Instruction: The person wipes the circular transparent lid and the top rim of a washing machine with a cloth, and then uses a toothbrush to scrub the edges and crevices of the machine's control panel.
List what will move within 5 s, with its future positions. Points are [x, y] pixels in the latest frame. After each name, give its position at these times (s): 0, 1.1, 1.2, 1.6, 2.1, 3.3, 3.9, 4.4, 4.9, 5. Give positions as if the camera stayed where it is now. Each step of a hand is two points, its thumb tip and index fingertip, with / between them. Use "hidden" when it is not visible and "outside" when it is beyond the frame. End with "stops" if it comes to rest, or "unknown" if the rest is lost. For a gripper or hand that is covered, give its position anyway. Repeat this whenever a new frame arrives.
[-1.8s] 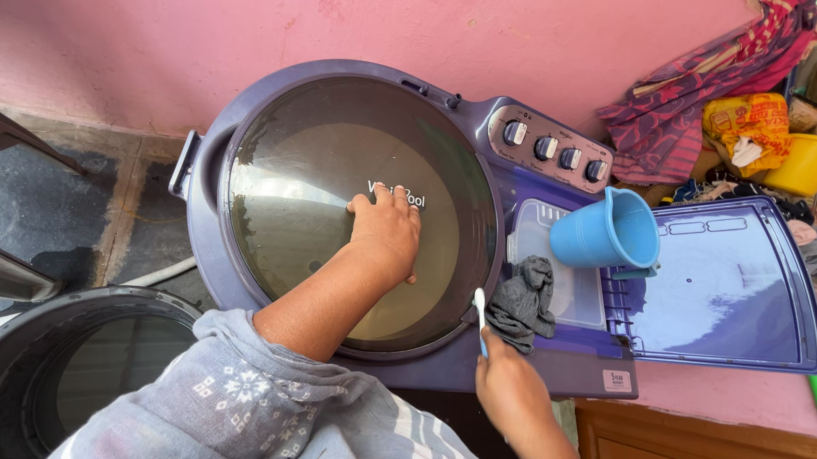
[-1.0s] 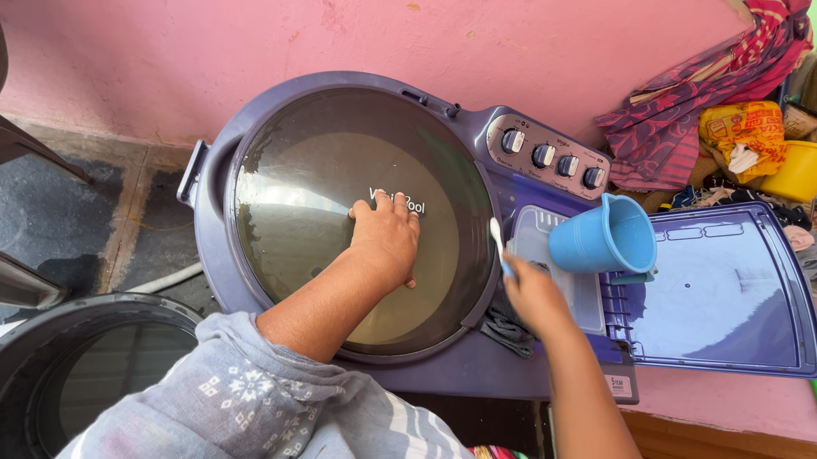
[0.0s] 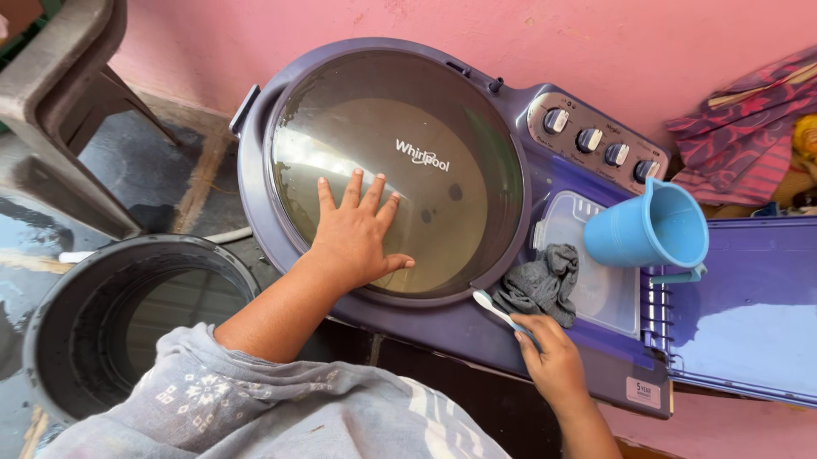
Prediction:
white and blue toothbrush: [513, 324] [502, 308] [509, 311] [515, 314] [507, 310] [504, 302] [475, 307] [474, 307] [659, 269] [696, 256]
left hand: [409, 264]/[391, 195] [397, 325]/[409, 226] [397, 326]/[409, 227] [395, 325]/[407, 226] [393, 327]/[406, 226] [389, 318]/[393, 234] [370, 250]/[366, 228] [363, 246]/[362, 226] [344, 239]/[346, 223] [341, 238]/[344, 223]
right hand: [517, 333]/[515, 316] [510, 319]/[508, 307] [513, 320]/[511, 308] [518, 320]/[514, 309] [514, 320]/[510, 307] [508, 309]/[500, 299] [483, 313]/[474, 301] [481, 313]/[473, 302] [648, 294]/[659, 262] [697, 273]/[697, 252]

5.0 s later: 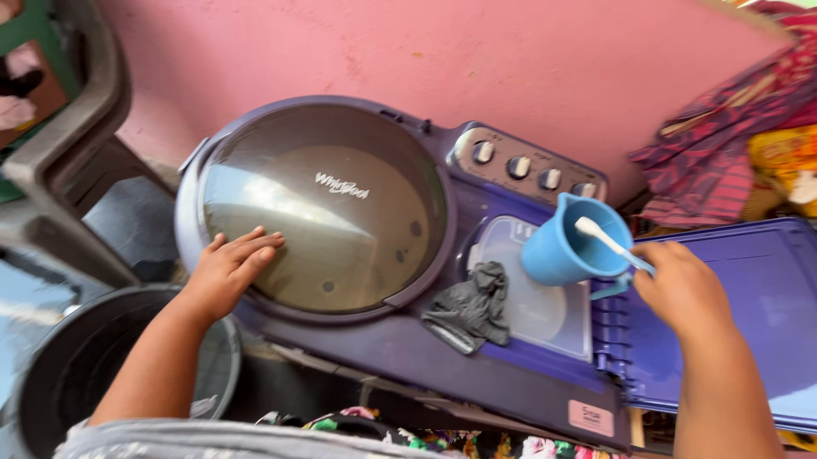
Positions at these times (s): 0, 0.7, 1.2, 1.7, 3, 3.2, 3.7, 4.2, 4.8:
white and blue toothbrush: [628, 256] [634, 232] [661, 254] [451, 318] [343, 336] [368, 340] [358, 346] [332, 352] [314, 335]
left hand: [268, 253]/[279, 242] [281, 257]/[292, 244] [282, 255]/[291, 244] [225, 246]/[237, 230] [217, 274]/[224, 249] [216, 278]/[221, 249] [208, 282]/[220, 251] [204, 283]/[221, 252] [202, 286]/[220, 255]
right hand: [631, 274]/[628, 253] [646, 243]/[633, 235] [655, 265]/[645, 261] [476, 329]/[466, 313] [357, 347]/[356, 334] [375, 353]/[374, 338] [364, 356]/[365, 341] [335, 362]/[337, 346] [318, 348]/[323, 334]

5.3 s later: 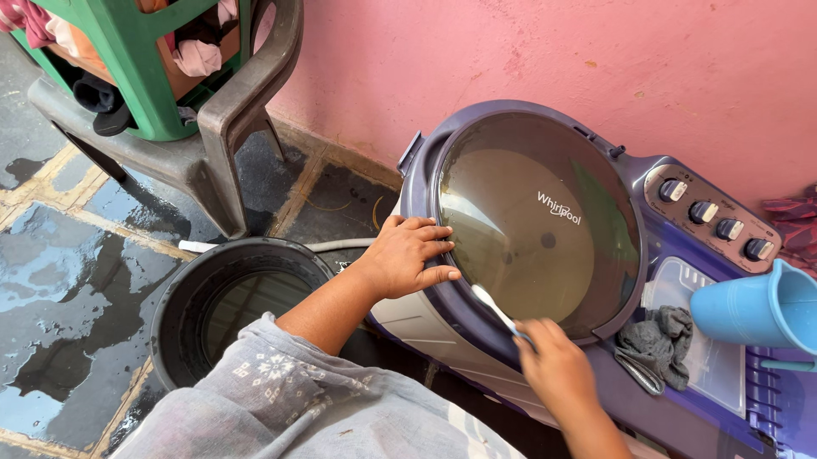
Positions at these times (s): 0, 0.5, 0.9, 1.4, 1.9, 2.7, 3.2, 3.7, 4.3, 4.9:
white and blue toothbrush: [511, 325] [503, 319] [505, 323] [481, 286] [468, 260] [518, 324] [492, 313] [560, 352] [598, 358] [572, 348]
left hand: [456, 276]/[448, 244] [456, 278]/[447, 245] [456, 280]/[449, 245] [427, 248]/[422, 207] [429, 240]/[418, 204] [443, 257]/[459, 226] [444, 239]/[449, 209] [509, 300]/[522, 250] [523, 339]/[553, 287] [548, 336]/[577, 293]
right hand: [518, 341]/[521, 330] [509, 334]/[512, 323] [508, 335]/[510, 324] [484, 298]/[486, 286] [478, 280]/[469, 261] [526, 344]/[520, 322] [502, 332]/[497, 311] [562, 376]/[568, 354] [591, 372]/[599, 354] [563, 356]/[583, 341]

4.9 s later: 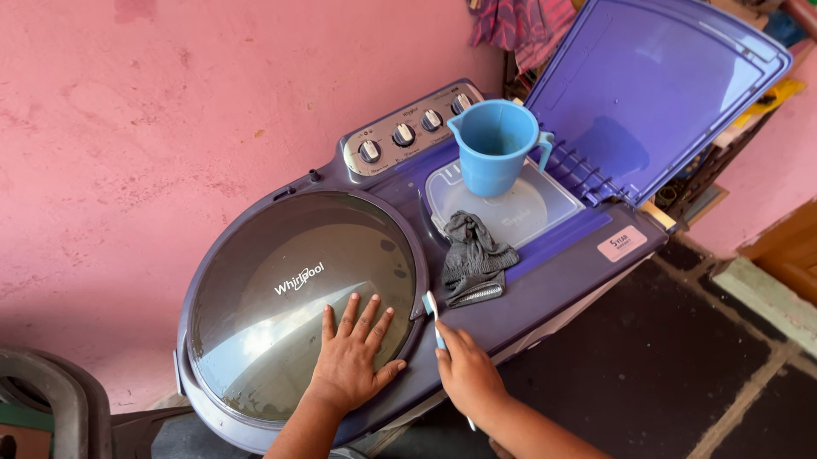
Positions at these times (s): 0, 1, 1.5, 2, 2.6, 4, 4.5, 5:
white and blue toothbrush: [439, 334] [434, 322] [434, 293] [439, 300] [426, 268] [390, 215] [439, 243] [440, 261]
left hand: [404, 361]/[390, 306] [404, 363]/[390, 307] [404, 367]/[391, 310] [406, 372]/[392, 316] [394, 353]/[353, 311] [400, 359]/[360, 310] stops
right hand: [439, 348]/[440, 318] [431, 339]/[434, 311] [431, 305]/[433, 281] [439, 315]/[436, 289] [427, 280]/[419, 259] [396, 223]/[378, 213] [442, 251]/[429, 231] [445, 269]/[431, 249]

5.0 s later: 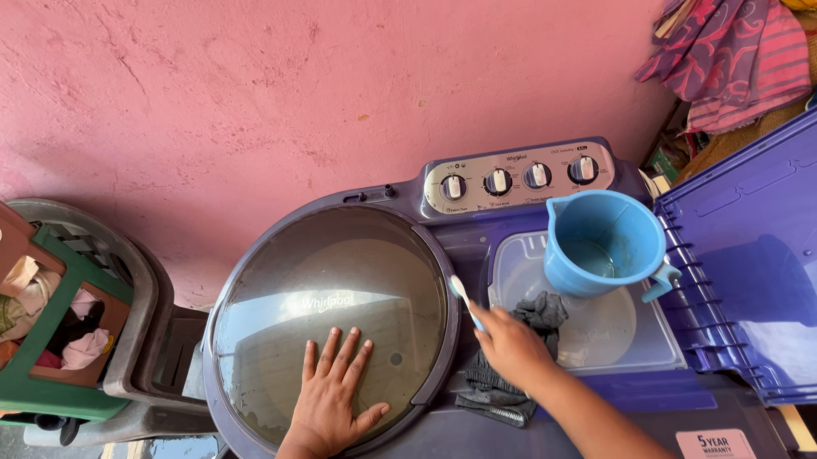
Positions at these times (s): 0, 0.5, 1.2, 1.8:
white and blue toothbrush: [474, 316] [466, 336] [447, 255] [495, 329]
right hand: [476, 327]/[470, 299] [472, 345]/[461, 315] [467, 273]/[449, 255] [501, 349]/[487, 320]

